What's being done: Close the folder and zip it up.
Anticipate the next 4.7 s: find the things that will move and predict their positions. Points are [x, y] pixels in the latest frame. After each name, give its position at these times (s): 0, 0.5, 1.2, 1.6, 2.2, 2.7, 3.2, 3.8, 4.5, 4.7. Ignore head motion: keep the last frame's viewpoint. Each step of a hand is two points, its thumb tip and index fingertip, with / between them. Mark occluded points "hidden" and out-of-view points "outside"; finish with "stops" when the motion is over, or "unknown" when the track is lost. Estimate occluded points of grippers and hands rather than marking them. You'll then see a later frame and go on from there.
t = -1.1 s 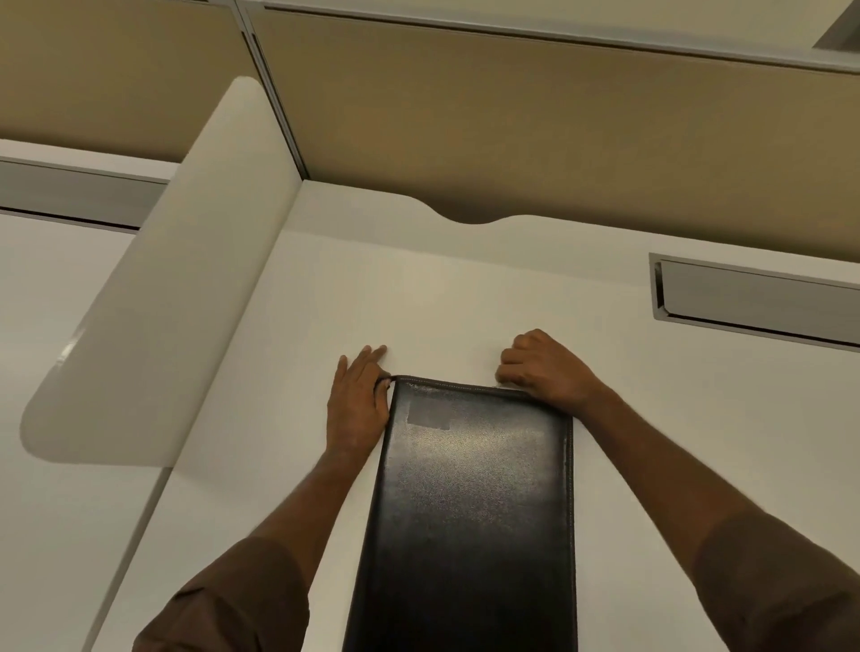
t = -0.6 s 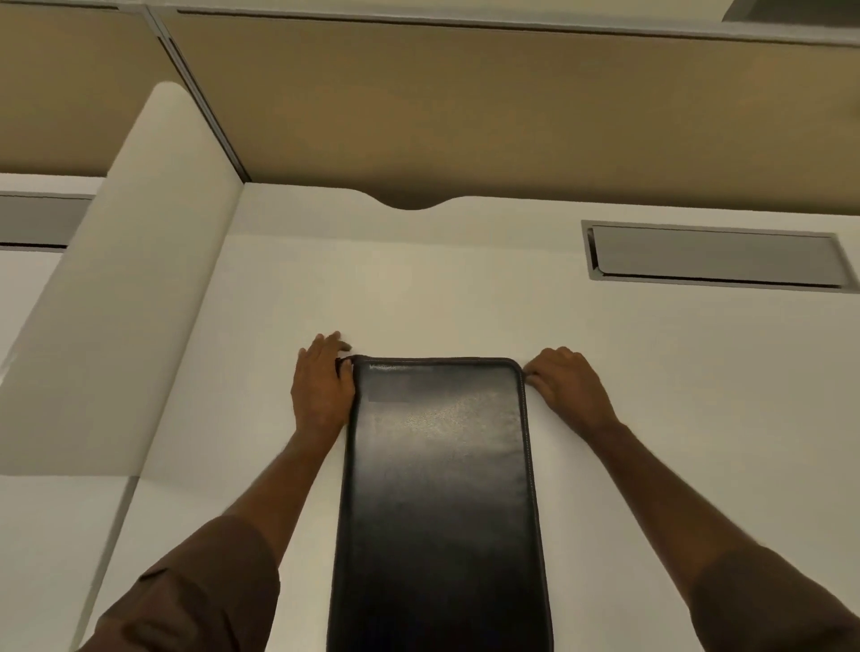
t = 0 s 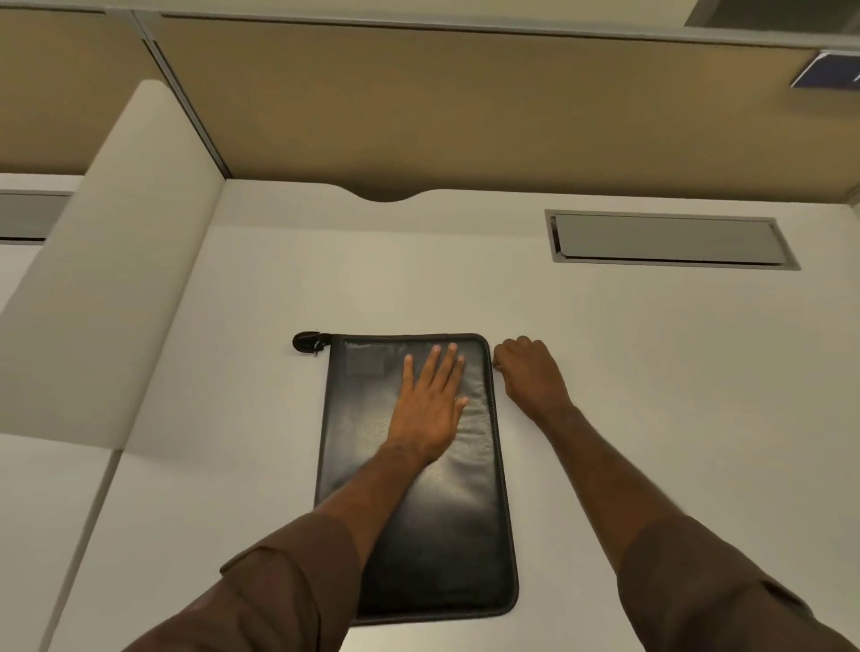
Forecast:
left hand: [464, 395]/[456, 356] [463, 394]/[458, 356] [464, 395]/[457, 357] [472, 449]/[467, 404] [455, 499]/[456, 453] [456, 487]/[457, 441] [456, 484]/[457, 439] [455, 487]/[455, 441] [451, 528]/[455, 470] [436, 602]/[450, 506]
right hand: [511, 369]/[505, 372] [532, 446]/[515, 444] [532, 562]/[524, 563] [525, 571]/[524, 571] [531, 568]/[530, 574] [498, 615]/[501, 616] [460, 620]/[464, 614] [476, 618]/[479, 619] [453, 610]/[462, 616] [456, 608]/[462, 611]

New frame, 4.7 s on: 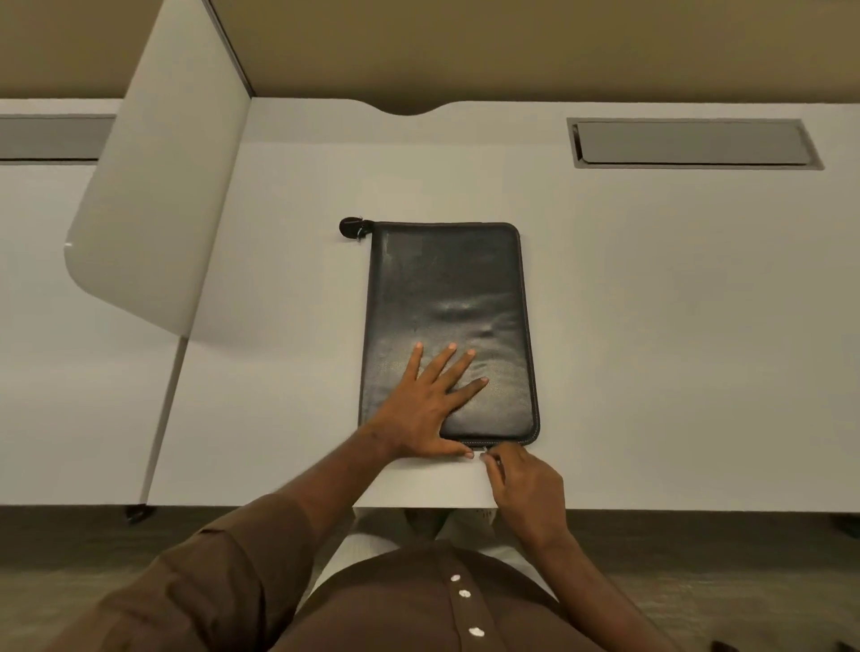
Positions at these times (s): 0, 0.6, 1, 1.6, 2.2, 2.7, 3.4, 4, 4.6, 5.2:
left hand: [473, 448]/[482, 375] [470, 445]/[486, 379] [472, 415]/[484, 379] [469, 409]/[483, 377] [432, 428]/[429, 421] [452, 462]/[435, 449] [449, 470]/[443, 478] [360, 449]/[308, 426] [357, 457]/[350, 458] [363, 446]/[322, 411]
right hand: [489, 458]/[494, 461] [522, 462]/[526, 463] [470, 460]/[474, 469] [453, 467]/[457, 468] [452, 371]/[457, 334] [441, 375]/[445, 327] stops

